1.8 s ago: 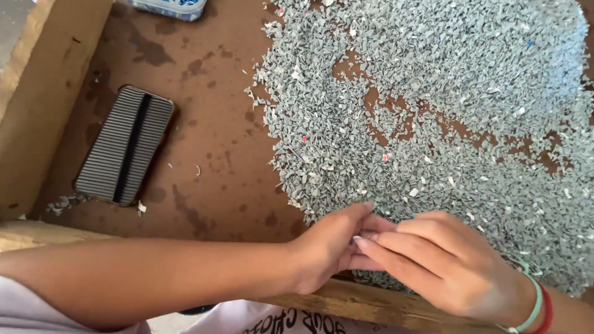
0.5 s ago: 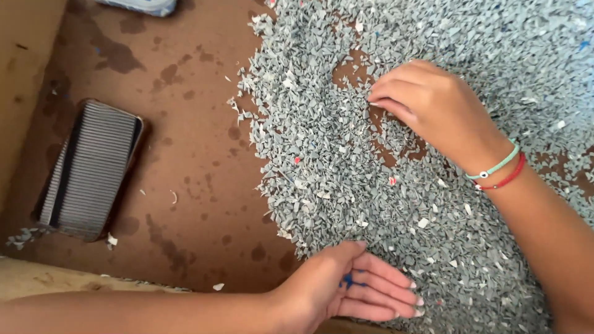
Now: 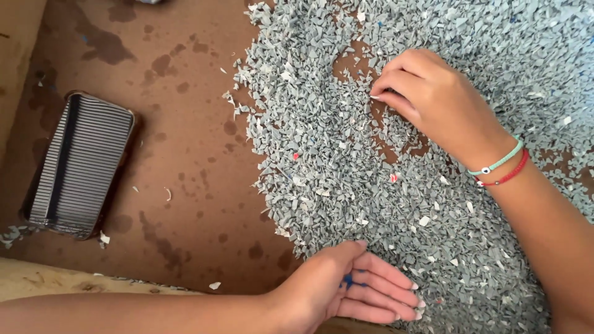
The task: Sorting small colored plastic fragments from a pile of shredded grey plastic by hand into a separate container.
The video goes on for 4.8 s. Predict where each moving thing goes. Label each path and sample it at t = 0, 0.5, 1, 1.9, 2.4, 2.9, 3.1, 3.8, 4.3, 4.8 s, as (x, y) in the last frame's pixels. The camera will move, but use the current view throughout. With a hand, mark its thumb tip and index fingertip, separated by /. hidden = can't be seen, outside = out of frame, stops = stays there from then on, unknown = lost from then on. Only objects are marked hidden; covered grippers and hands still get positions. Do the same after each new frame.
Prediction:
bunch of small blue plastic fragments: (348, 280) (338, 266) (343, 270) (343, 274) (344, 273) (346, 273) (346, 273) (347, 270) stops
pile of shredded grey plastic: (422, 148) (422, 148) (422, 148) (417, 135) (418, 135) (411, 145) stops
left hand: (366, 239)/(410, 290) (346, 221)/(399, 263) (350, 230)/(389, 261) (354, 229)/(402, 272) (358, 228)/(405, 271) stops
right hand: (377, 99)/(378, 93) (391, 200)/(381, 200) (386, 298)/(356, 271) (406, 236)/(367, 154) (385, 181)/(365, 107) (433, 137)/(427, 85) (411, 125)/(412, 113) (387, 102)/(393, 97) (386, 98)/(395, 95) (382, 100)/(388, 95)

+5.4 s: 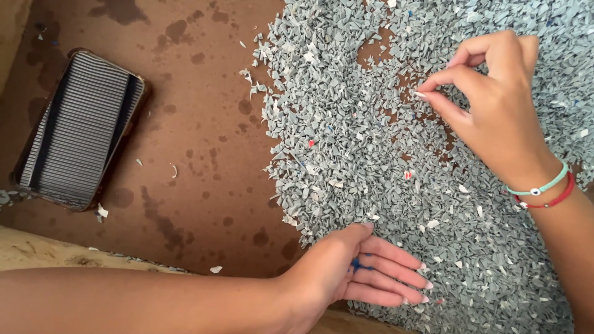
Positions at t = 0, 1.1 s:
bunch of small blue plastic fragments: (356, 264) (316, 177)
left hand: (371, 224)/(420, 270) (320, 156)/(374, 156)
right hand: (417, 90)/(427, 84) (482, 250)/(468, 230)

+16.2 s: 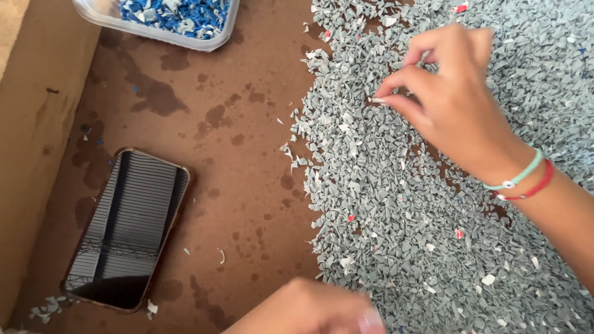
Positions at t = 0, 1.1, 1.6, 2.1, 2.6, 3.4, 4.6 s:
pile of shredded grey plastic: (455, 176) (455, 176) (455, 176) (512, 163) (481, 165) (474, 156) (461, 154)
right hand: (375, 101)/(386, 93) (440, 228)/(423, 219) (376, 99)/(411, 23) (325, 157)/(328, 63) (394, 143)/(369, 124) (379, 197)/(381, 105) (393, 69)/(404, 12)

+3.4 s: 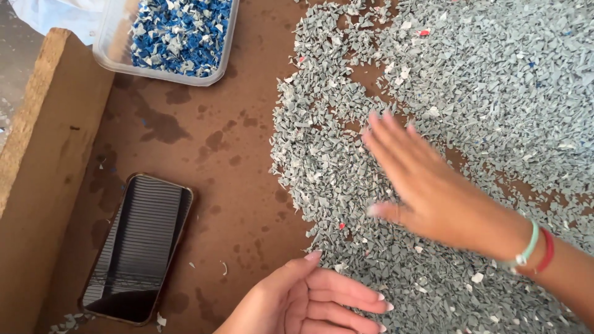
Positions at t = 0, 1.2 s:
pile of shredded grey plastic: (445, 167) (432, 166)
right hand: (366, 209)/(362, 127) (372, 95)/(377, 47)

